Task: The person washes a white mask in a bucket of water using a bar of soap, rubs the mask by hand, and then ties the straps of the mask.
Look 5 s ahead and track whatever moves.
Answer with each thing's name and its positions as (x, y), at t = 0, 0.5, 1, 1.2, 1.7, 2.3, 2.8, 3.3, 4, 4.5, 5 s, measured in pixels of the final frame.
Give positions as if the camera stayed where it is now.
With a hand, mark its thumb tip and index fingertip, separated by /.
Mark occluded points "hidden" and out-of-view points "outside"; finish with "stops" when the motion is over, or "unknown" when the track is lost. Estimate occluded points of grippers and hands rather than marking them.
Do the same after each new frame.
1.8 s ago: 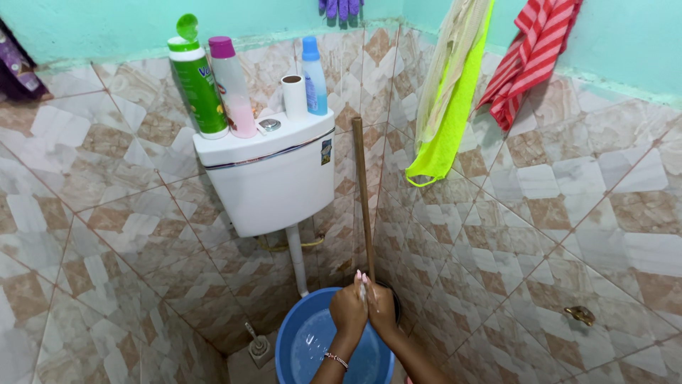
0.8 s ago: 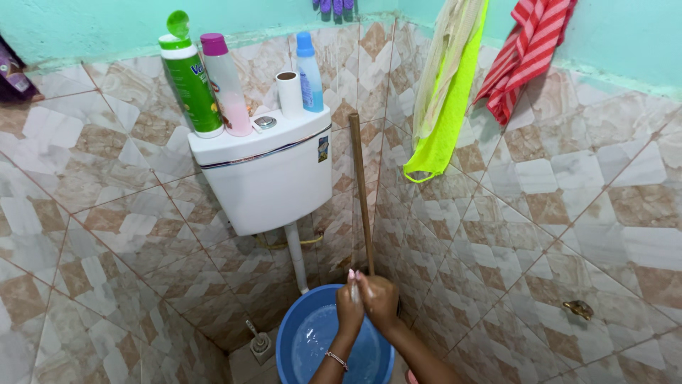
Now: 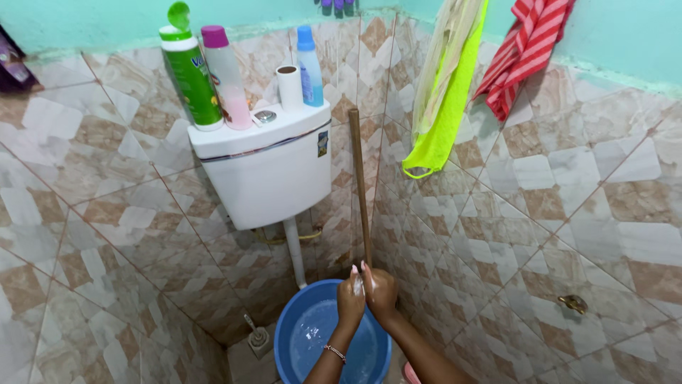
left hand: (355, 271)/(361, 291) (360, 274)/(363, 295) (337, 269)/(354, 280) (358, 268)/(359, 272) (345, 274)/(355, 279) (357, 271)/(366, 289) (365, 277)/(369, 292) (344, 274)/(342, 266) (365, 278)/(367, 285) (361, 278)/(365, 286) (359, 275)/(361, 283)
right hand: (360, 268)/(362, 276) (364, 274)/(365, 284) (370, 265)/(368, 285) (365, 269)/(359, 277) (360, 276)/(371, 293) (363, 272)/(364, 265) (372, 261)/(370, 267) (360, 271)/(352, 283) (358, 290)/(359, 294) (363, 267)/(369, 277) (368, 265)/(372, 283)

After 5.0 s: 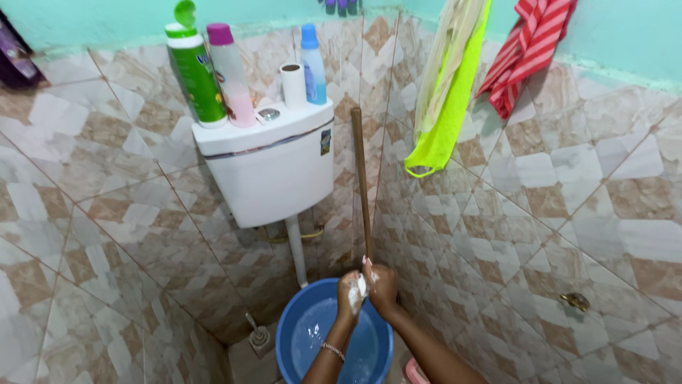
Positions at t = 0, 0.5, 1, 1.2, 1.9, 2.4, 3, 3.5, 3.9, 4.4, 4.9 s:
white mask with straps: (361, 286) (362, 293) (356, 283) (357, 296) (357, 298) (366, 292) (350, 280) (349, 297) (347, 286) (362, 286) (342, 286)
left hand: (357, 271)/(359, 279) (358, 265)/(361, 281) (355, 268)/(361, 285) (355, 268)/(364, 282) (359, 275)/(361, 295) (356, 267)/(364, 286) (349, 273)/(332, 264) (345, 281)/(346, 288) (345, 279)/(352, 285) (350, 269)/(363, 270) (339, 268)/(344, 284)
right hand: (366, 262)/(369, 279) (364, 257)/(368, 277) (353, 282)/(357, 286) (356, 277)/(361, 282) (356, 287)/(355, 282) (366, 267)/(361, 263) (359, 276)/(345, 273) (349, 277)/(363, 297) (348, 293)/(349, 292) (365, 255)/(365, 279) (338, 291)/(347, 299)

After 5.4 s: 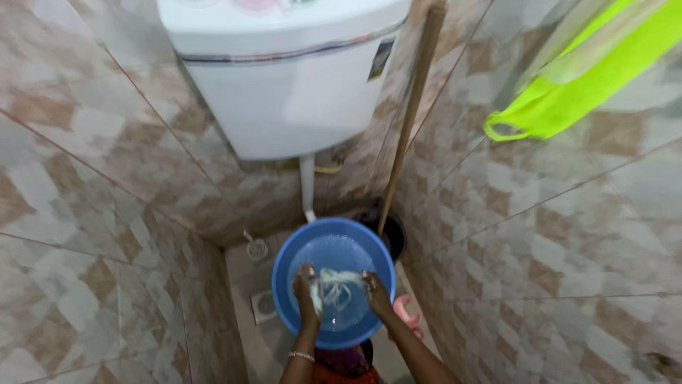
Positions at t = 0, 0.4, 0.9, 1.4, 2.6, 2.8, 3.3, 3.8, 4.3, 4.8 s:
white mask with straps: (336, 285) (338, 277) (343, 283) (354, 284) (360, 281) (357, 268) (360, 292) (361, 282) (363, 273) (355, 273)
left hand: (304, 266)/(309, 268) (308, 289)/(312, 288) (325, 294)/(325, 291) (349, 281)/(351, 282) (360, 279)/(361, 280) (338, 276)/(332, 273) (342, 278)/(357, 278) (358, 275)/(350, 279) (354, 276)/(357, 274) (332, 279)/(339, 276)
right hand: (362, 267)/(364, 278) (354, 289)/(361, 280) (354, 283)/(349, 271) (359, 270)/(356, 273) (362, 265)/(362, 268) (377, 262)/(375, 264) (364, 280)/(355, 279) (361, 283)/(358, 282) (368, 257)/(370, 261) (367, 271)/(368, 260)

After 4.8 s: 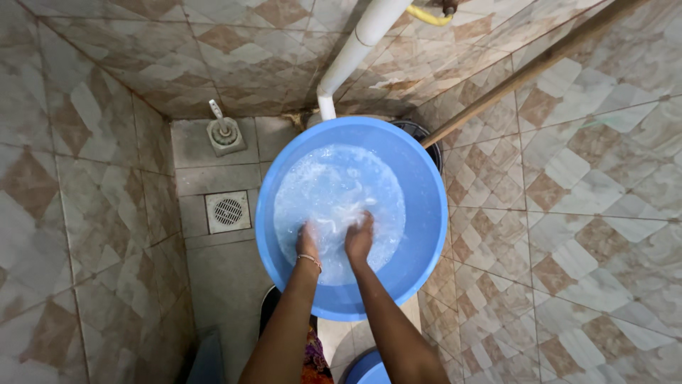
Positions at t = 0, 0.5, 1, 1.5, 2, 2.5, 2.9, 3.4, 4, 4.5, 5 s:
white mask with straps: (338, 220) (348, 246) (357, 212) (335, 222) (340, 227) (355, 224) (343, 204) (334, 223) (351, 202) (339, 216) (349, 224)
left hand: (305, 217)/(314, 214) (359, 241)/(366, 243) (329, 214)/(320, 213) (323, 214)/(321, 201) (339, 228)/(347, 222) (354, 222)/(358, 222) (317, 215)/(319, 221) (325, 219)/(324, 205) (308, 217)/(305, 215) (329, 217)/(328, 213) (345, 218)/(349, 221)
right hand: (355, 223)/(362, 211) (358, 231)/(354, 234) (378, 207)/(381, 204) (342, 229)/(344, 211) (346, 226)/(344, 225) (357, 209)/(356, 208) (335, 222)/(352, 205) (326, 236)/(336, 224) (366, 203)/(374, 196) (348, 223)/(358, 207) (348, 217)/(354, 229)

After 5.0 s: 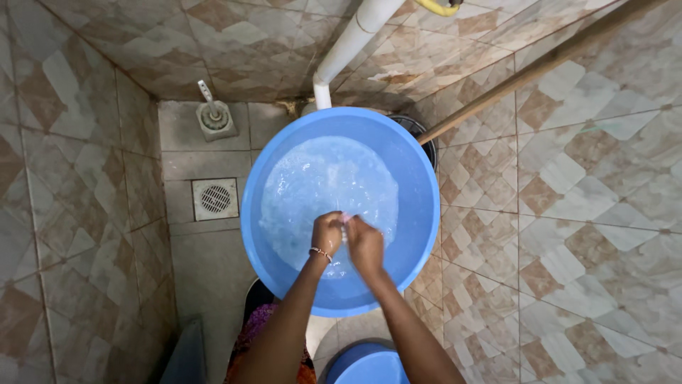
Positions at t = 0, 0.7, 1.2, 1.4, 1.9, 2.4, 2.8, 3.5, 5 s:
white mask with straps: (344, 225) (346, 200) (338, 206) (323, 211) (333, 205) (326, 210) (355, 224) hidden hidden
left hand: (340, 218)/(343, 222) (325, 200)/(326, 200) (301, 211)/(310, 215) (325, 212)/(323, 206) (325, 204)/(327, 206) (302, 199)/(320, 201) (361, 216)/(366, 214) (423, 261)/(417, 217) (509, 291)/(440, 196)
right hand: (345, 218)/(349, 231) (365, 192)/(366, 198) (357, 211)/(361, 207) (332, 225)/(338, 221) (352, 197)/(351, 195) (336, 209)/(325, 199) (371, 224)/(355, 219) (426, 258)/(404, 230) (428, 279)/(402, 248)

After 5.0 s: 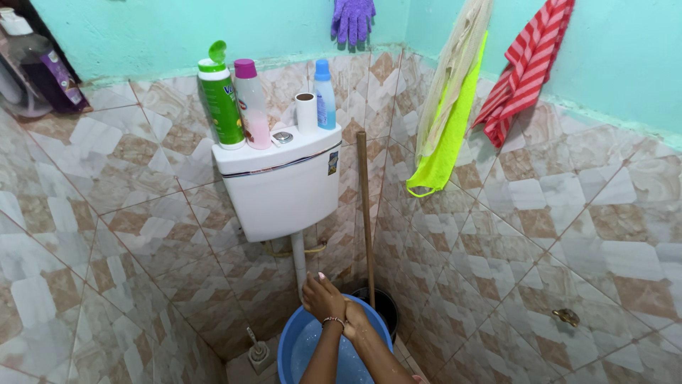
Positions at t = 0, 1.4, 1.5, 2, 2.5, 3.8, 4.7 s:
white mask with straps: hidden hidden (338, 299) hidden hidden (355, 305) (353, 288)
left hand: (323, 277)/(310, 275) (311, 280)/(317, 278) (312, 282)/(319, 281) (366, 288)/(369, 291) (349, 262)/(353, 288) (325, 283)/(334, 278) (348, 278)/(348, 279)
right hand: (336, 296)/(324, 293) (337, 291)/(339, 292) (335, 294)/(335, 293) (344, 280)/(330, 279) (351, 278)/(346, 281) (374, 273)/(362, 290) (372, 268)/(364, 272)

